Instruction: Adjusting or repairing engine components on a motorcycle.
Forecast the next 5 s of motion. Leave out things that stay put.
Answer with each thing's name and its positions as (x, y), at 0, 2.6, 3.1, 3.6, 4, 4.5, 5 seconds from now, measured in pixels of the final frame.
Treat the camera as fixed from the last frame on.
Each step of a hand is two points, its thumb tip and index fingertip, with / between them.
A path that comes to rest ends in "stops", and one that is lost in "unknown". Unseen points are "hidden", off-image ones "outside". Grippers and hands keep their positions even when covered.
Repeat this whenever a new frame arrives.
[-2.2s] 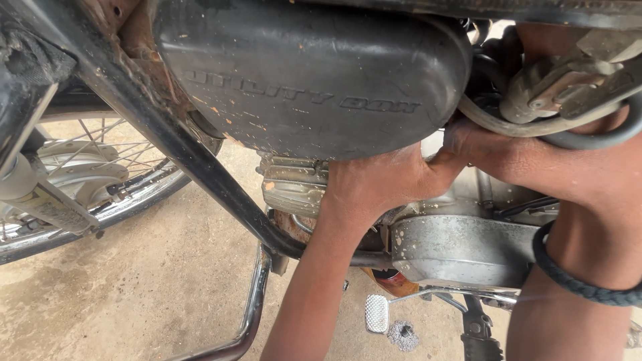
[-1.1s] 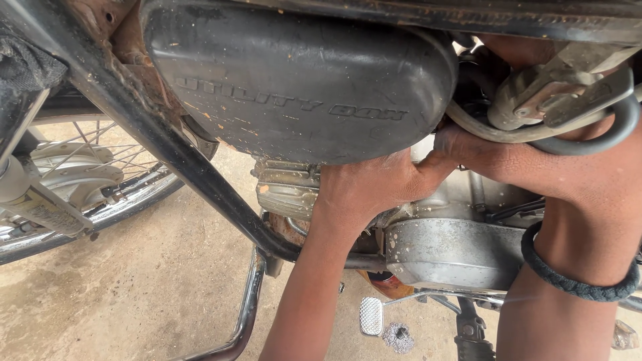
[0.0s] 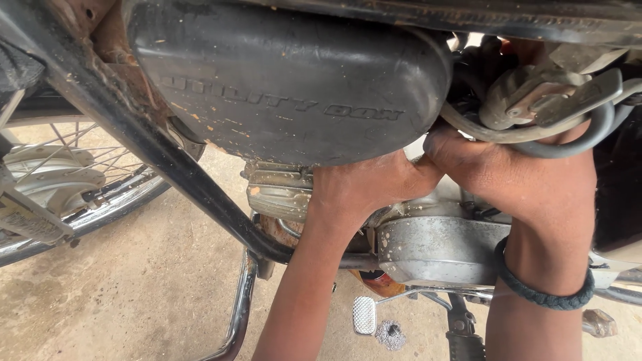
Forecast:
right hand: (437, 134)/(453, 82) outside (519, 289)/(525, 224) (442, 100)/(429, 59) (429, 104)/(441, 71) (421, 101)/(447, 1) (408, 85)/outside

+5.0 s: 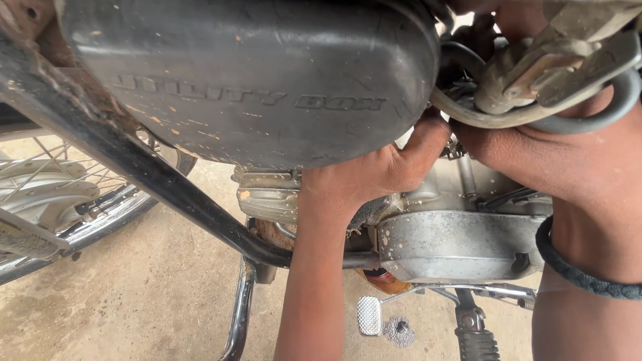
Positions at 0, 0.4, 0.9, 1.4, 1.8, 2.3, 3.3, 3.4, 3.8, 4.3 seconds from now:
left hand: (422, 117)/(412, 130) (424, 104)/(428, 104) (416, 110)/(416, 111) (429, 109)/(418, 109) (428, 113)/(429, 106) (427, 116)/(437, 106) (419, 141)/(393, 91) (417, 135)/(410, 100) (424, 122)/(434, 102) (427, 126)/(423, 92)
right hand: (440, 126)/(461, 15) (459, 109)/(466, 98) (457, 120)/(457, 45) (464, 111)/(479, 83) (476, 118)/(474, 93) (469, 124)/(475, 109) (467, 121)/(481, 104) (463, 124)/(483, 105) (471, 112)/(471, 95) (471, 116)/(482, 99)

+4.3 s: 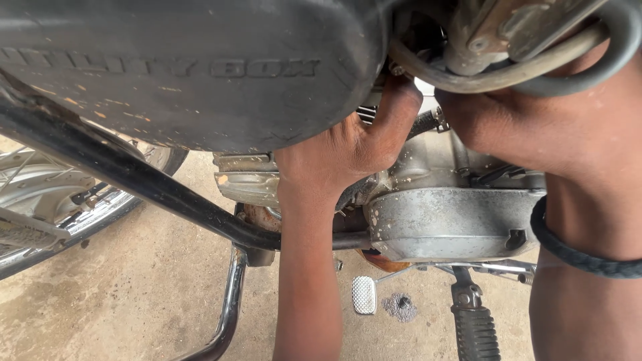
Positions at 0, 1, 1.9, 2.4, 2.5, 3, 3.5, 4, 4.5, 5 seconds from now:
left hand: (402, 97)/(395, 59) (403, 91)/(393, 62) (405, 100)/(390, 70) (393, 96)/(394, 75) (390, 95)/(393, 78) (386, 99)/(389, 83) (385, 93)/(393, 85) (393, 99)/(391, 81) (402, 104)/(382, 72) (391, 108)/(380, 96)
right hand: (447, 83)/(455, 62) (443, 95)/(443, 58) (422, 81)/(431, 47) (421, 88)/(426, 58) (420, 88)/(425, 54) (414, 52)/(403, 15) (397, 81)/(412, 40) (407, 85)/(415, 62) (397, 75)/(410, 61) (396, 88)/(395, 74)

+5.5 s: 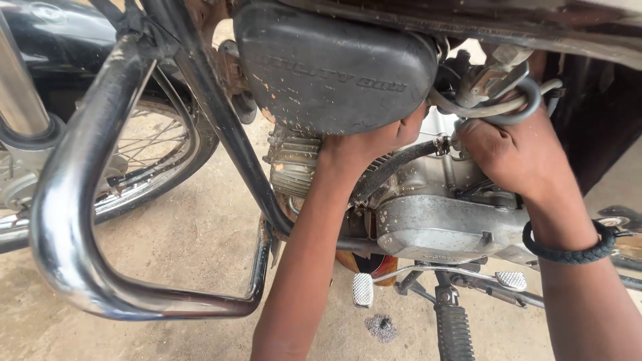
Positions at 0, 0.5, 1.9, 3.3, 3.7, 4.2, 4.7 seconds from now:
left hand: (417, 92)/(407, 102) (420, 100)/(396, 106) (386, 95)/(381, 84) (402, 91)/(383, 91) (402, 93)/(389, 96) (400, 97)/(386, 98) (414, 88)/(434, 75)
right hand: (476, 124)/(465, 122) (477, 111)/(475, 85) (487, 200)/(499, 139) (469, 85)/(473, 41) (468, 58)/(504, 2) (461, 78)/(474, 39) (487, 94)/(465, 92)

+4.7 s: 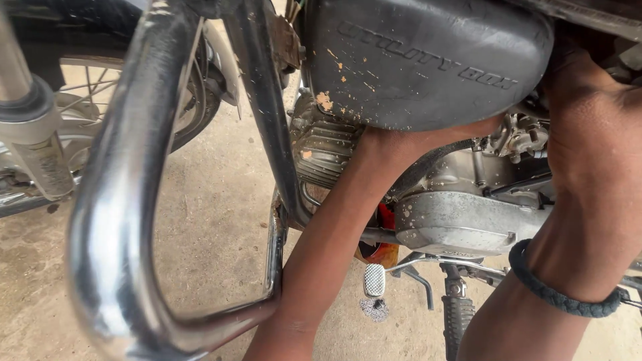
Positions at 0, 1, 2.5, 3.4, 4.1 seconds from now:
left hand: (455, 57)/(486, 44) (464, 38)/(495, 26) (413, 114)/(411, 99) (486, 65)/(485, 40) (438, 80)/(430, 52)
right hand: (571, 69)/(543, 64) (552, 67)/(541, 67) (535, 41)/(571, 4) (550, 47)/(582, 20) (552, 37)/(579, 12)

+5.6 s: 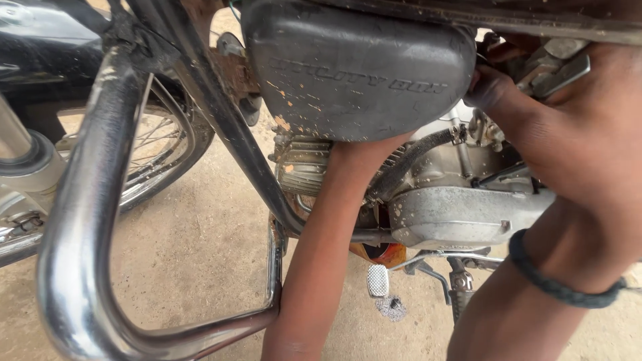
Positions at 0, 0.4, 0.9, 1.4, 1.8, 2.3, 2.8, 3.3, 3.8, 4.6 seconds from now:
metal carburetor: hidden hidden (432, 81) (415, 93) (418, 98) (418, 98) (419, 93) (423, 94) (416, 91) (416, 92)
left hand: (396, 92)/(390, 65) (410, 99)/(408, 71) (400, 83)/(387, 71) (378, 79)/(361, 72) (389, 85)/(375, 74) (360, 86)/(364, 72) (389, 82)/(382, 65) (399, 85)/(393, 68) (388, 79)/(388, 69) (389, 85)/(390, 77)
right hand: (483, 75)/(504, 31) (491, 113)/(518, 97) (493, 75)/(494, 58) (523, 102)/(525, 95) (450, 94)/(463, 40) (509, 84)/(498, 86) (482, 89)/(489, 74) (501, 73)/(498, 82) (491, 72)/(491, 73) (490, 86)/(495, 81)

